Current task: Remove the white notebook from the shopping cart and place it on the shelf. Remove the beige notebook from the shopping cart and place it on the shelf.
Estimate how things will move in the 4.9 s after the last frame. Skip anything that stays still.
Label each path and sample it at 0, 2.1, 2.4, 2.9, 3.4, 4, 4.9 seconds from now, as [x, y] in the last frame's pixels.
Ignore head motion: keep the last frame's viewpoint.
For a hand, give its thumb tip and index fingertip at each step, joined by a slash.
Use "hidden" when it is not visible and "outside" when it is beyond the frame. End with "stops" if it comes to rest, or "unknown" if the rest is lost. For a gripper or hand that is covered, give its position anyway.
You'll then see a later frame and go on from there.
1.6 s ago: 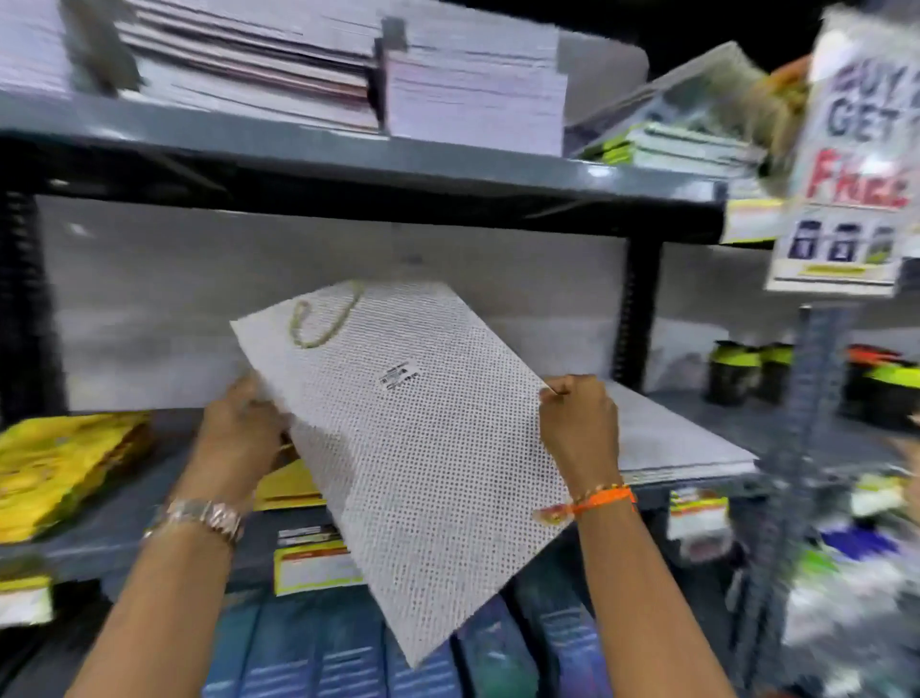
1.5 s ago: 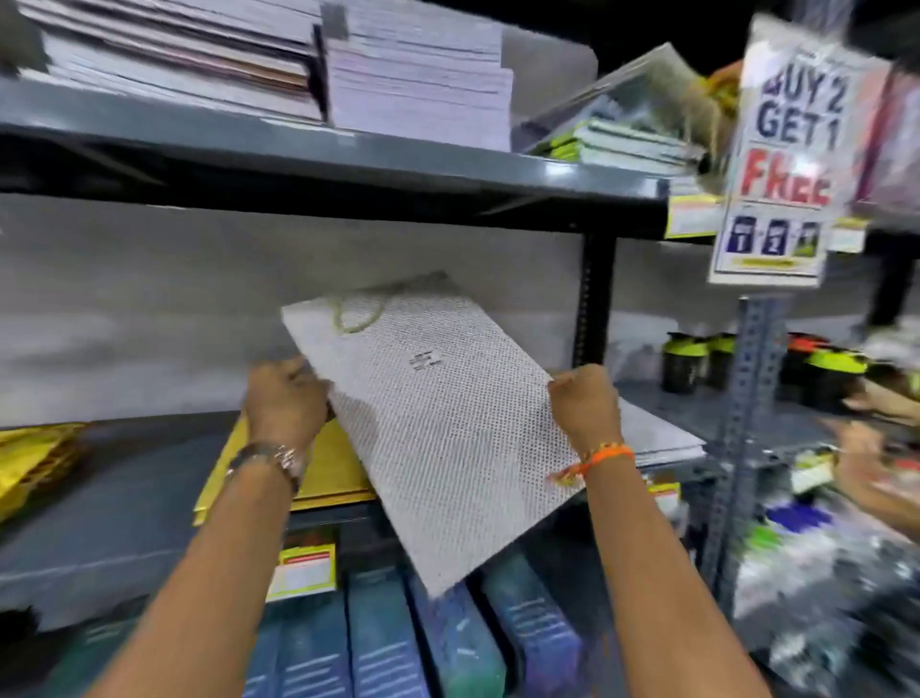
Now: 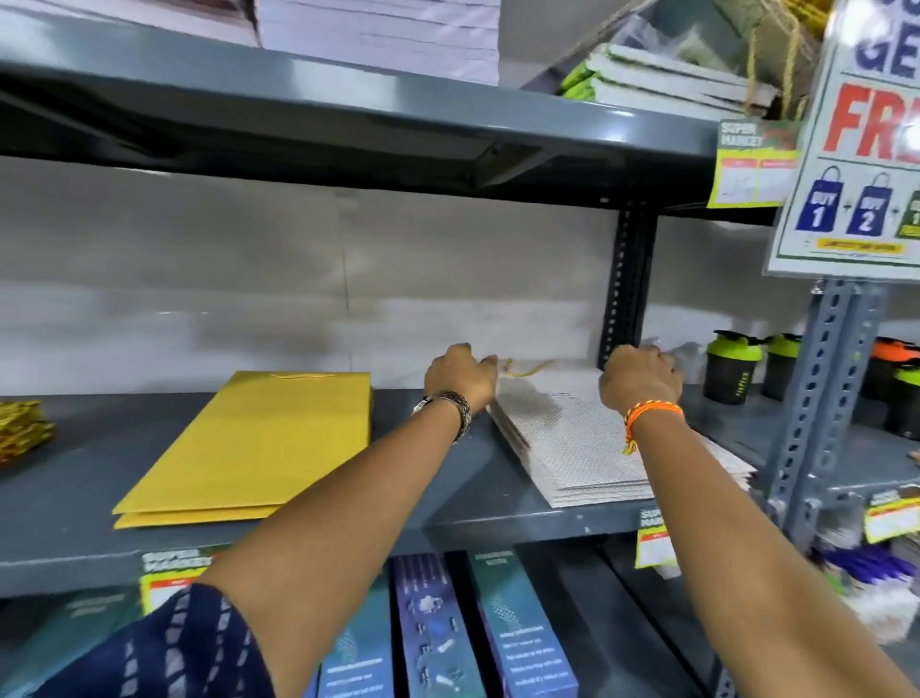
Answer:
white dotted notebook (flat paper bag): [592, 429] hidden hidden hidden hidden [528, 430] [528, 430]
beige textured notebook (flat paper bag): hidden outside outside outside outside [243, 398] [287, 426]
right hand: [611, 380]/[620, 365] outside outside outside outside [316, 414]/[316, 413] [336, 431]/[344, 443]

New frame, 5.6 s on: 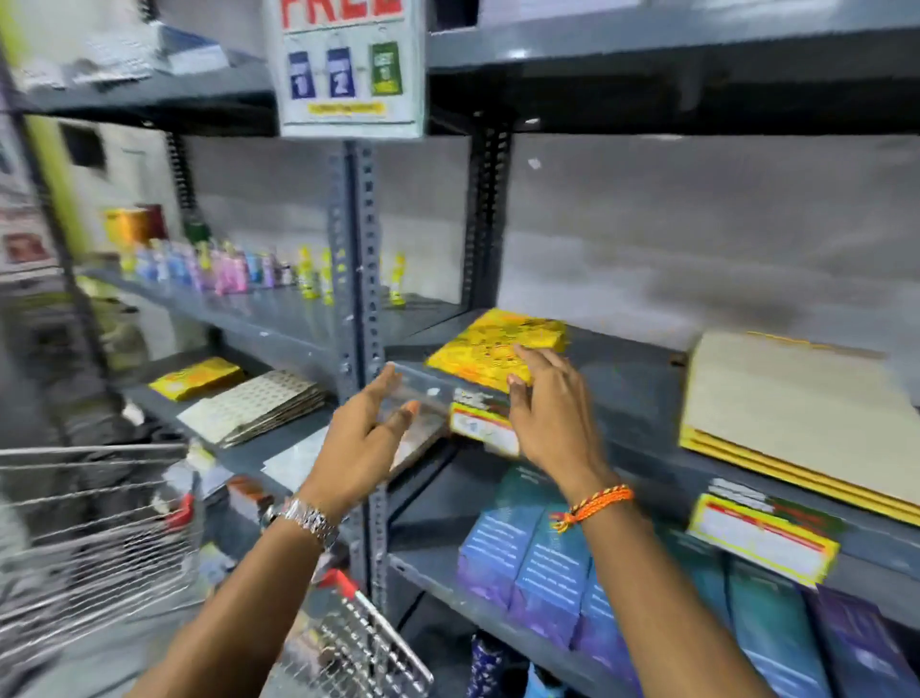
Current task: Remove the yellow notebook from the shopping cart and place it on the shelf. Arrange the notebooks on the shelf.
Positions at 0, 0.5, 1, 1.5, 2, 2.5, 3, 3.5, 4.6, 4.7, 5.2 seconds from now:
yellow floral notebook (flat paper bag): outside outside outside outside [239, 680] [348, 459] [497, 312] [495, 336] [501, 342] [500, 338] [486, 335]
left hand: [406, 416]/[389, 378] outside outside outside [184, 687]/[178, 694] [293, 458]/[292, 432] [450, 312]/[465, 300] [467, 333]/[464, 325] [442, 379]/[456, 341] [443, 373]/[457, 334] [612, 391]/[607, 334]
right hand: [508, 386]/[509, 355] [283, 678]/[270, 663] outside outside [299, 638]/[288, 645] [411, 466]/[395, 460] [528, 334]/[540, 345] [512, 342]/[535, 363] [492, 386]/[517, 354] [492, 386]/[518, 348] [762, 467]/[791, 391]

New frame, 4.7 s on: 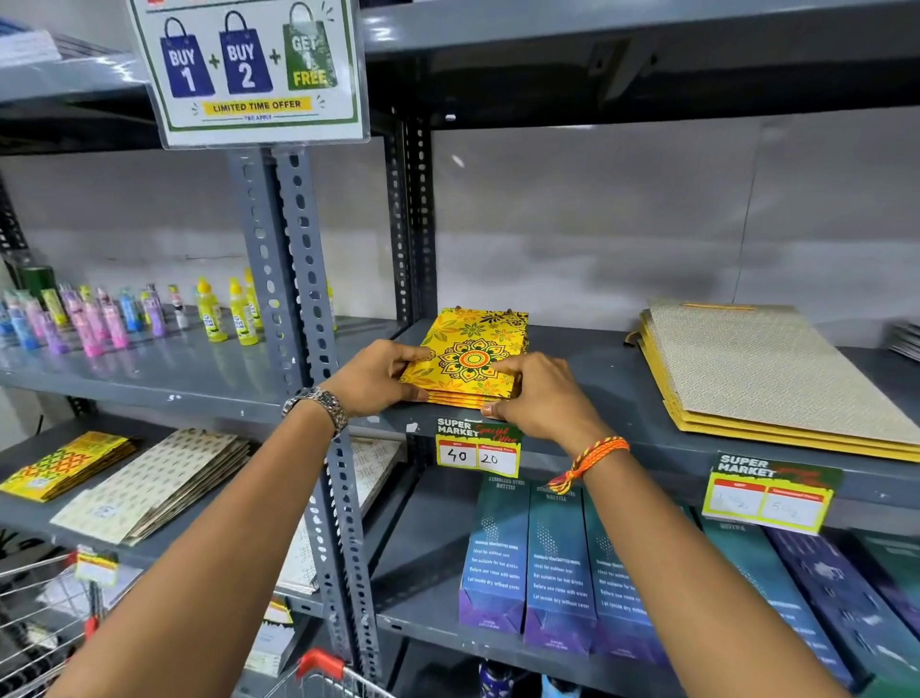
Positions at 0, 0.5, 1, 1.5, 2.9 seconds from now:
white dotted notebook (flat paper bag): [910, 330] [910, 330] [910, 330] [910, 330] outside
beige textured notebook (flat paper bag): [768, 366] [768, 366] [802, 371] [802, 365] [854, 376]
left hand: [420, 403]/[423, 355] [613, 390]/[588, 331] [737, 452]/[686, 386] [730, 428]/[692, 372] outside
right hand: [483, 408]/[498, 360] [767, 436]/[763, 357] [910, 487]/[856, 396] [908, 478]/[853, 387] outside

